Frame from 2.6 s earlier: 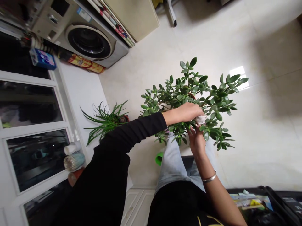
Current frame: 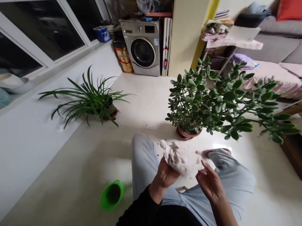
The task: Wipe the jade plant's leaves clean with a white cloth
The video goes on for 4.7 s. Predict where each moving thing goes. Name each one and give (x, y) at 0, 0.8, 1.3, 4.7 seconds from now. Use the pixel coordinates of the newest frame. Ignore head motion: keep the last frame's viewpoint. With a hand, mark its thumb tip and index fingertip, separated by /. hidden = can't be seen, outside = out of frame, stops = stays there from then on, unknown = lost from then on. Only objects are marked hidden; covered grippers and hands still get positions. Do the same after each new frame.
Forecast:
white cloth: (182, 159) (178, 130) (188, 114) (193, 114)
left hand: (175, 146)/(180, 142) (166, 121)/(174, 119) (181, 106)/(184, 109) (189, 104)/(188, 111)

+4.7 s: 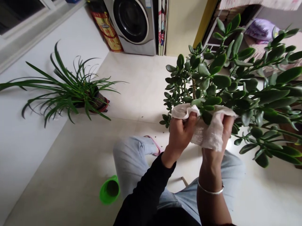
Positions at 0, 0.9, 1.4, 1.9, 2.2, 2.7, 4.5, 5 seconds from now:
white cloth: (203, 129) (198, 125) (198, 127) (200, 128) (200, 130) (196, 131) (182, 150) (204, 145)
left hand: (196, 112)/(194, 121) (198, 114)/(195, 127) (204, 113)/(195, 126) (198, 116)/(198, 120) (202, 116)/(194, 126) (187, 120)/(181, 114) (164, 134)/(162, 131) (179, 129)/(174, 121)

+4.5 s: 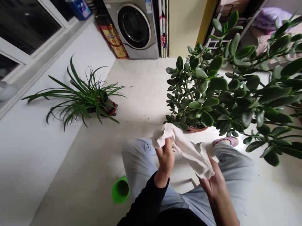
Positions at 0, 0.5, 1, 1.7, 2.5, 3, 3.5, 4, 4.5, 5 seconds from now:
white cloth: (185, 148) (206, 143) (212, 129) (200, 121) (199, 121) (201, 122) (199, 140) (181, 104) (188, 109) (184, 115)
left hand: (167, 133)/(165, 130) (180, 128)/(176, 120) (193, 129)/(192, 126) (195, 119)/(193, 108) (197, 118)/(193, 124) (195, 118)/(196, 114) (181, 127)/(181, 124) (188, 102)/(188, 99) (195, 107)/(194, 104) (191, 107)/(189, 105)
right hand: (202, 146)/(196, 141) (240, 154)/(245, 139) (235, 121)/(237, 98) (214, 107)/(205, 93) (213, 103)/(207, 99) (217, 102)/(212, 97) (219, 138)/(217, 130) (200, 119)/(201, 112) (190, 122)/(192, 118) (189, 128)/(190, 124)

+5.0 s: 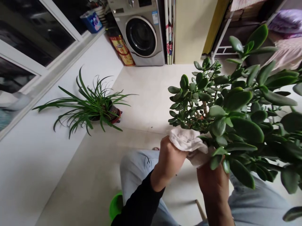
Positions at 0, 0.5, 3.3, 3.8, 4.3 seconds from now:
white cloth: (190, 144) (194, 154) (189, 149) (194, 144) (196, 141)
left hand: (199, 141)/(197, 137) (201, 159)/(197, 140) (187, 152)/(184, 131) (202, 156)/(199, 131) unknown
right hand: (196, 159)/(197, 153) (213, 148)/(206, 142) unknown

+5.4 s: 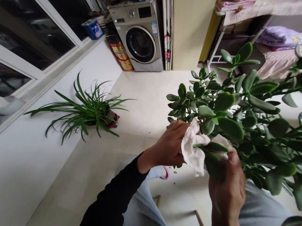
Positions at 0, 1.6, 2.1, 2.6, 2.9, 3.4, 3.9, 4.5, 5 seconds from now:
white cloth: (196, 148) (199, 149) (176, 153) (176, 128) (186, 126) (187, 147) (176, 169) (185, 144) (192, 126)
right hand: (231, 155)/(213, 144) (229, 160)/(214, 151) (230, 177)/(229, 158) (209, 170)/(212, 151) (212, 150)/(213, 138) (200, 164)/(196, 158) (208, 187)/(202, 172) (206, 153)/(209, 147) (212, 144)/(219, 139)

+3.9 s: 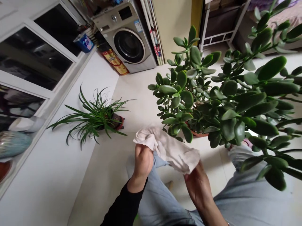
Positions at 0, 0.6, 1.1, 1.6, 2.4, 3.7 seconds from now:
white cloth: (168, 148) (170, 126) (173, 109) (175, 110) (174, 111) (175, 113)
right hand: (194, 156)/(192, 148) (188, 130)/(192, 125) (193, 121)/(199, 116) (188, 119)/(191, 119) (184, 123)/(187, 118) (187, 123)/(192, 114)

